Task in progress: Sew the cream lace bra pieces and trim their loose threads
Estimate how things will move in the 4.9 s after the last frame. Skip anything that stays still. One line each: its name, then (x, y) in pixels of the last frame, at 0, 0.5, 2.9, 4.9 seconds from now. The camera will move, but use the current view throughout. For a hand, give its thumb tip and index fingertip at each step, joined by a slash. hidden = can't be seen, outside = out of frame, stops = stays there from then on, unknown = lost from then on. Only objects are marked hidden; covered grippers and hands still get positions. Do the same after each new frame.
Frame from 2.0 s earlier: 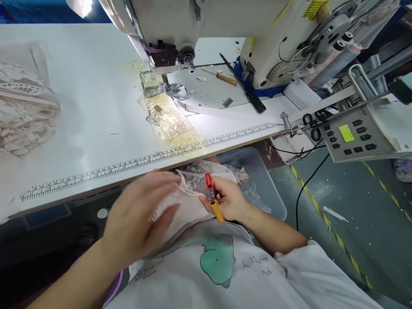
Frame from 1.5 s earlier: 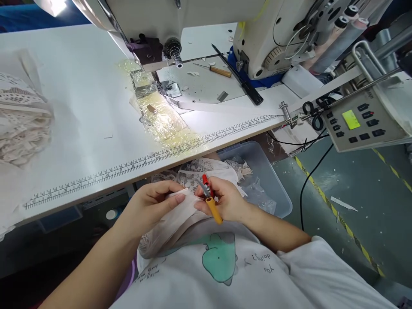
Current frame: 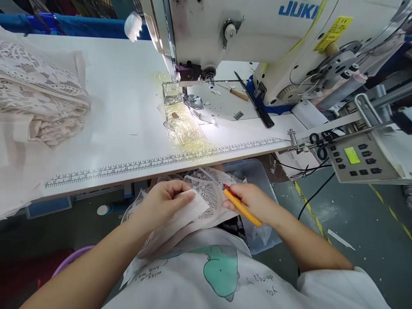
scissors with red and yellow handles: (230, 196) (229, 104) stops
cream lace bra: (190, 206) (198, 211) (177, 207) (180, 213)
left hand: (197, 193)/(189, 203) (211, 206)/(213, 214) (146, 199)/(143, 192) (153, 208)/(154, 200)
right hand: (217, 207)/(238, 204) (233, 104)/(235, 98) (216, 201)/(217, 189) (186, 221)/(175, 207)

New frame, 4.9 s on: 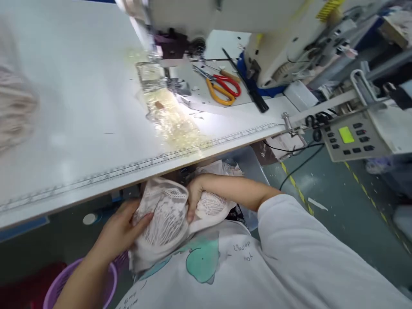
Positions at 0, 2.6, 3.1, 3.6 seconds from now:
cream lace bra: (180, 215) (240, 173) stops

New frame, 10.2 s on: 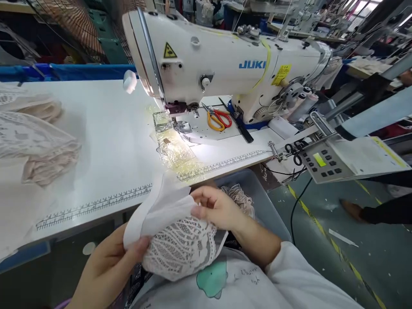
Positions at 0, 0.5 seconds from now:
right hand: (190, 214)/(192, 205) (188, 216)/(188, 215)

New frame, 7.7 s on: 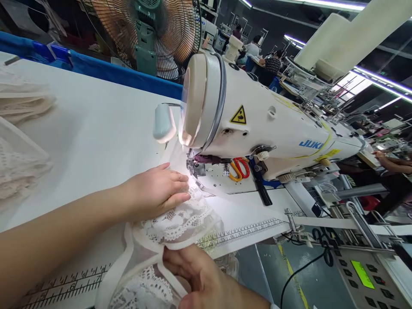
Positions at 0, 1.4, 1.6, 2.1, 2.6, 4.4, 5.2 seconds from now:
cream lace bra: (161, 245) (155, 224) (135, 221) (139, 224) (135, 214) (128, 230) (155, 205)
left hand: (188, 193)/(188, 195) (182, 194)/(182, 171) (170, 192)/(183, 178) (187, 232)/(200, 213) (180, 209)/(192, 203) (164, 193)/(161, 195) (157, 180)/(176, 173)
right hand: outside/(153, 246) (189, 242)/(157, 225) (202, 221)/(198, 196) (204, 213)/(199, 216) (199, 209)/(191, 202) (180, 251)/(180, 216) (175, 224)/(181, 201)

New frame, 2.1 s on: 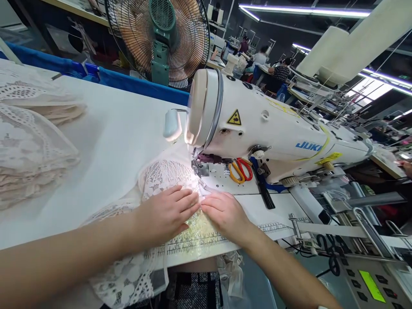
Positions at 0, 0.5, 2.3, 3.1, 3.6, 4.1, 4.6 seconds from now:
cream lace bra: (147, 215) (144, 206) (137, 220) (161, 199) (165, 196) (166, 195) (169, 195)
left hand: (189, 226)/(202, 210) (183, 204)/(194, 200) (170, 188)/(167, 190) (164, 176)/(181, 171) (155, 180)/(175, 175) (184, 196)/(187, 189) (188, 192)/(190, 179)
right hand: (205, 209)/(201, 212) (200, 205)/(194, 199) (181, 242)/(183, 211) (178, 217)/(184, 198) (184, 210)/(182, 194) (189, 210)/(181, 202) (193, 202)/(190, 192)

